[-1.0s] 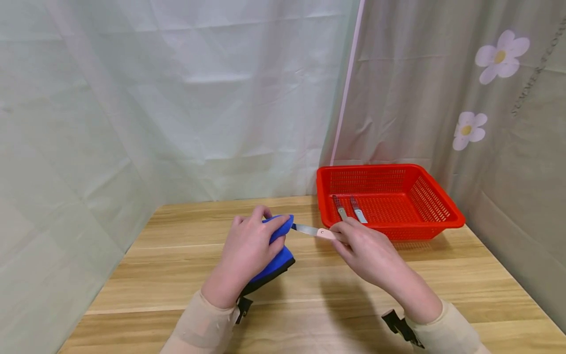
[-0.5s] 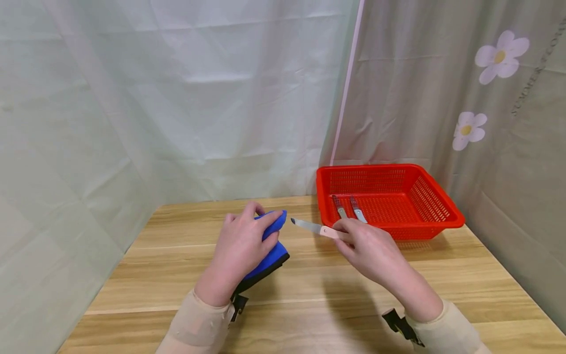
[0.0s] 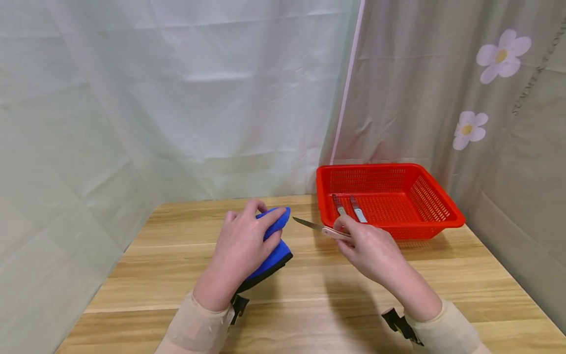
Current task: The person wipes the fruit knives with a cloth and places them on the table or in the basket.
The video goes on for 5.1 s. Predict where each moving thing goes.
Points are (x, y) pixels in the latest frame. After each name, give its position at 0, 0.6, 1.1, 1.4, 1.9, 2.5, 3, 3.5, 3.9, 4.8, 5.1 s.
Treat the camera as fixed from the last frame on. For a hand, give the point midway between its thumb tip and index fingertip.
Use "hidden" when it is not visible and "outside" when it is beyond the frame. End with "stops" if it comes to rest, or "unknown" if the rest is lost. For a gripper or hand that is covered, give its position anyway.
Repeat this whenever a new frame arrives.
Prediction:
blue cloth with black edge: (272, 251) (278, 253) (288, 260) (297, 264) (297, 265) (286, 260) (277, 254) (276, 253) (292, 262) (289, 261) (285, 258)
left hand: (273, 220) (280, 224) (293, 232) (300, 237) (300, 236) (290, 231) (279, 225) (279, 224) (296, 233) (293, 233) (287, 229)

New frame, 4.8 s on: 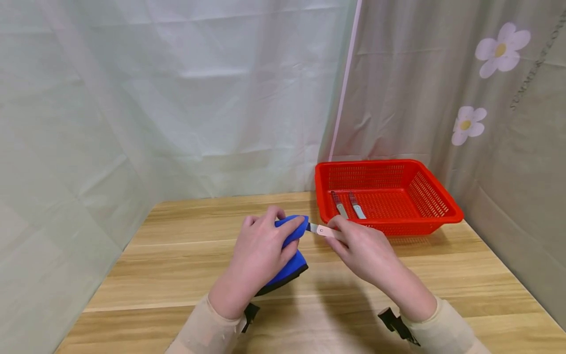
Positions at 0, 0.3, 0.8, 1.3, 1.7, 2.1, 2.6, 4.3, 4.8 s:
blue cloth with black edge: (288, 259) (284, 256) (276, 251) (274, 248) (278, 252) (281, 256) (283, 260) (280, 264) (278, 267)
fruit knife with pale pink handle: (322, 230) (322, 229) (323, 227) (330, 220) (348, 204) (364, 193) (376, 186) hidden (370, 207)
left hand: (292, 231) (286, 227) (279, 222) (274, 219) (280, 224) (283, 227) (286, 232) (284, 239) (282, 243)
right hand: (318, 238) (319, 238) (320, 236) (327, 229) (346, 212) (363, 202) (374, 196) unknown

